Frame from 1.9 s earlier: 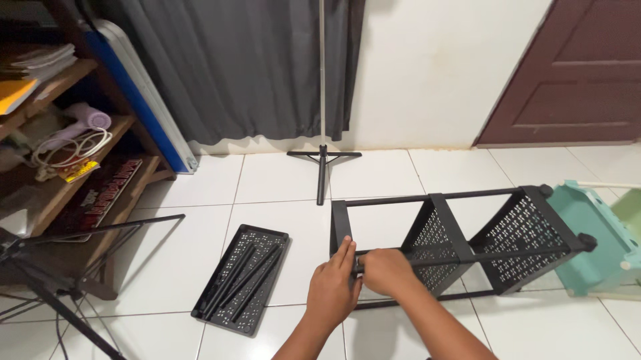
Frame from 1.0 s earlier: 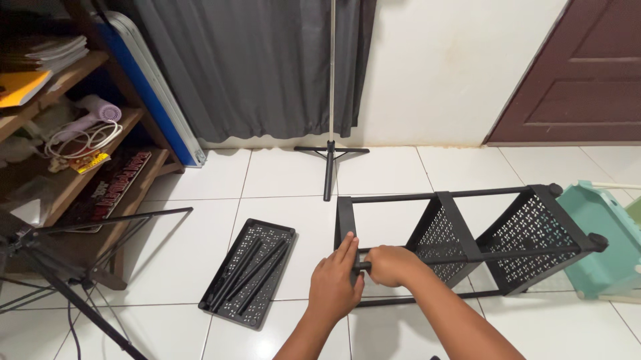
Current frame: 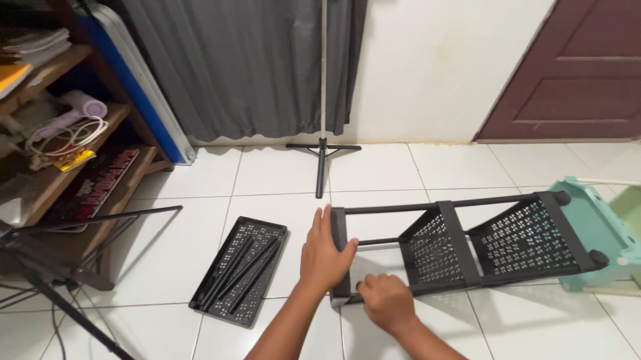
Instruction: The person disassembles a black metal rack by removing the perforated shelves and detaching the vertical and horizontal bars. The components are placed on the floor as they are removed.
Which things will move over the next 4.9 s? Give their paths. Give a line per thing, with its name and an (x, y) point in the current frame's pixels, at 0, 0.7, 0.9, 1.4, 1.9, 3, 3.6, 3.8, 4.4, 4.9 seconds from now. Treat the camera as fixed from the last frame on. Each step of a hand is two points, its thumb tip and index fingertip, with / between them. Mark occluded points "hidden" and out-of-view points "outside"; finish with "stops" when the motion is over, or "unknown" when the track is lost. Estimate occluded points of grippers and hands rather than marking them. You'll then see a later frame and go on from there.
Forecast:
black wheeled rack: (453, 248) (426, 256) (423, 260) (429, 269) (427, 267) (423, 261) (423, 256) (423, 255) (420, 247) (410, 250)
black perforated shelf tray: (340, 252) (320, 249) (325, 245) (333, 258) (331, 254) (329, 257) (329, 251) (329, 251) (326, 248) (317, 266)
black tube rod: (391, 208) (391, 208) (377, 301) (386, 310) (386, 307) (386, 306) (386, 303) (386, 302) (382, 298) (382, 313)
black tube rod: (406, 292) (370, 326) stops
left hand: (353, 243)/(326, 207) (334, 279)/(331, 259) (332, 300)/(334, 277) (338, 313)/(345, 291) (337, 310)/(343, 289) (338, 311)/(344, 288) (338, 311)/(344, 286) (332, 311)/(338, 288) (332, 300)/(334, 278) (330, 279)/(305, 258)
right hand: (368, 296)/(364, 293) (358, 285)/(355, 258) (349, 300)/(347, 290) (355, 309)/(350, 308) (353, 303)/(351, 300) (359, 301)/(354, 295) (354, 307)/(353, 311) (358, 304)/(351, 303) (360, 299)/(351, 291) (361, 320)/(349, 306)

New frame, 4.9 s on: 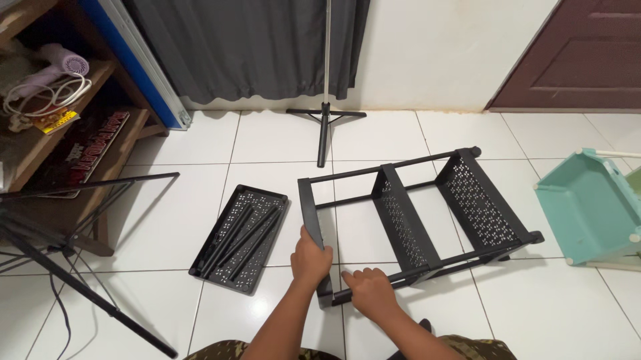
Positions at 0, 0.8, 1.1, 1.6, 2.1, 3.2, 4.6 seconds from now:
black wheeled rack: (411, 222) (431, 231) (440, 245) (450, 259) (442, 237) stops
black perforated shelf tray: (314, 235) (322, 221) (320, 224) (321, 228) (316, 218) (314, 220) (308, 244)
black tube rod: (346, 174) (346, 174) (346, 174) (386, 274) (383, 252) (379, 247) (377, 278)
black tube rod: (379, 285) (374, 303) (350, 328) stops
left hand: (327, 249)/(301, 227) (330, 262)/(313, 242) (327, 270)/(307, 252) (325, 254)/(305, 216) (326, 243)/(331, 216) (323, 245)/(328, 219) (326, 214)/(314, 174)
right hand: (357, 289)/(345, 275) (366, 301)/(356, 286) (359, 262)/(353, 250) (347, 259)/(362, 252) (346, 245)/(337, 236) (349, 242)/(343, 243) (353, 282)/(339, 273)

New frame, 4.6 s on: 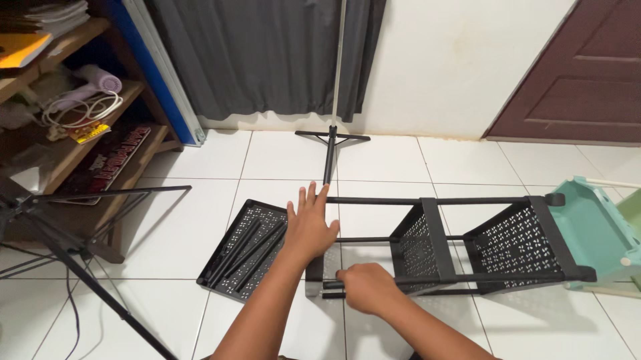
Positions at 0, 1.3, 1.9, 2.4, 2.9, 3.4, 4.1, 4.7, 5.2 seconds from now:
black wheeled rack: (441, 246) (441, 255) (444, 259) (443, 254) (440, 253) (480, 257) (476, 258) (479, 256) (494, 255)
black perforated shelf tray: (317, 252) (314, 274) (314, 276) (314, 273) (314, 274) (288, 274) (236, 211) (228, 252) (228, 252)
black tube rod: (383, 282) (386, 307) (386, 307) (386, 307) (386, 307) (386, 307) (386, 307) (386, 307) (436, 284)
black tube rod: (375, 201) (379, 219) (379, 222) (377, 218) (373, 216) (407, 212) (402, 218) (399, 217) (344, 196)
left hand: (334, 225)/(324, 187) (327, 243)/(325, 220) (328, 245)/(325, 221) (326, 241)/(323, 215) (320, 237)/(315, 214) (277, 228)/(249, 215) (251, 250)/(249, 227) (298, 272)/(283, 236) (420, 292)/(415, 290)
right hand: (358, 289)/(345, 281) (341, 225)/(333, 224) (344, 227)/(341, 231) (339, 219)/(334, 217) (340, 220)/(333, 218) (380, 217)/(373, 217) (378, 223)/(371, 223) (379, 227)/(367, 223) (461, 238)/(489, 213)

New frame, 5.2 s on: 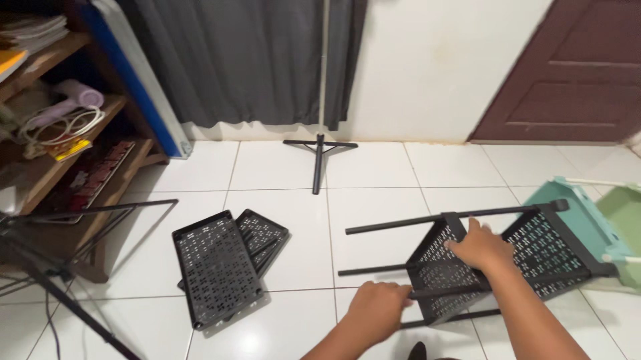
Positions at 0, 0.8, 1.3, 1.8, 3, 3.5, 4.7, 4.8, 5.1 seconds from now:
black wheeled rack: (481, 262) (429, 255) (431, 256) (425, 254) (430, 253) (434, 251) (436, 250) (434, 251) (429, 251)
black tube rod: (426, 294) (338, 278) (336, 269) (331, 278) (330, 208) (329, 203) (238, 259) (224, 271) (198, 283)
black tube rod: (395, 224) (395, 224) (395, 224) (395, 224) (326, 209) (326, 209) (236, 252) (219, 260) (211, 269)
left hand: (411, 303)/(405, 300) (388, 277)/(374, 278) (378, 275)/(371, 270) (377, 283)/(363, 281) (354, 214)/(349, 207) (360, 209)/(347, 207) (261, 258)/(267, 253) (247, 267)/(255, 260) (224, 290)/(230, 286)
right hand: (449, 246)/(474, 220) (379, 238)/(398, 227) (381, 236)/(402, 229) (373, 240)/(395, 226) (380, 240)/(395, 232) (380, 240)/(395, 231) (375, 237)/(385, 207) stops

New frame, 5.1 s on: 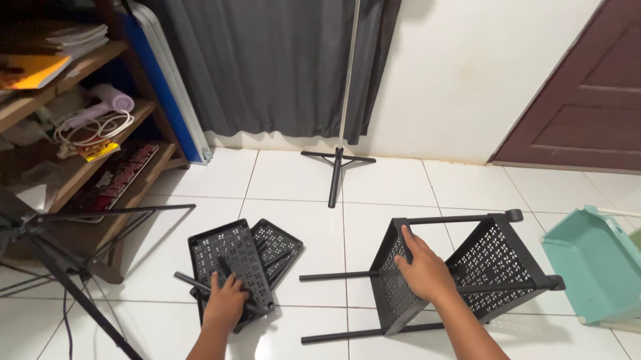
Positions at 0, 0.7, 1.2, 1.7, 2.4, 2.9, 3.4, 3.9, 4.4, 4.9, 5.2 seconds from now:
black wheeled rack: (453, 275) (455, 276) (458, 275) (456, 278) (474, 264) (439, 269) (432, 269) (464, 284) (460, 278) stops
black tube rod: (343, 336) (343, 336) (343, 336) (341, 336) (354, 321) (364, 312) (340, 300) (362, 256) (358, 245) (354, 248) (353, 244)
left hand: (239, 300)/(245, 296) (274, 287)/(289, 266) (353, 298)/(356, 288) (339, 342)/(337, 329) (357, 322)/(348, 319) (377, 314)/(360, 315) (353, 308)/(339, 299) (367, 257)/(345, 258) (361, 246)/(344, 247) (356, 247)/(341, 256) (359, 250)/(341, 249)
right hand: (397, 259)/(407, 226) (400, 263)/(413, 224) (405, 265)/(416, 225) (402, 267)/(414, 231) (436, 268)/(477, 246) (407, 286)/(420, 262) (386, 307)/(394, 270) (403, 275)/(411, 236) (405, 264)/(401, 228) stops

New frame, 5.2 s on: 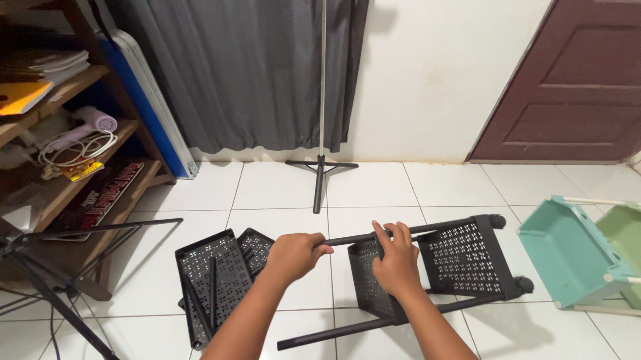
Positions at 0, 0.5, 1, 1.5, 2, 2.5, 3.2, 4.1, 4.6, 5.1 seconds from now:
black wheeled rack: (431, 269) (427, 266) (430, 267) (431, 269) (434, 269) (427, 267) (424, 266) (430, 256) stops
black tube rod: (327, 243) (329, 245) (329, 241) (328, 242) (308, 249) (271, 265) (226, 300) stops
black tube rod: (335, 332) (335, 332) (335, 332) (335, 332) (335, 332) (335, 332) (335, 332) (328, 302) (326, 293) (326, 286)
left hand: (335, 250)/(320, 250) (336, 246)/(323, 257) (336, 243)/(319, 246) (336, 249)/(320, 243) (307, 237)/(293, 249) (280, 269)/(273, 263) (268, 270)/(264, 261) (363, 302)/(356, 301) (361, 291)/(351, 290) (360, 290)/(353, 285)
right hand: (380, 260)/(374, 223) (383, 262)/(376, 225) (382, 259)/(378, 223) (380, 259)/(378, 221) (379, 256)/(377, 221) (370, 245)/(377, 221) stops

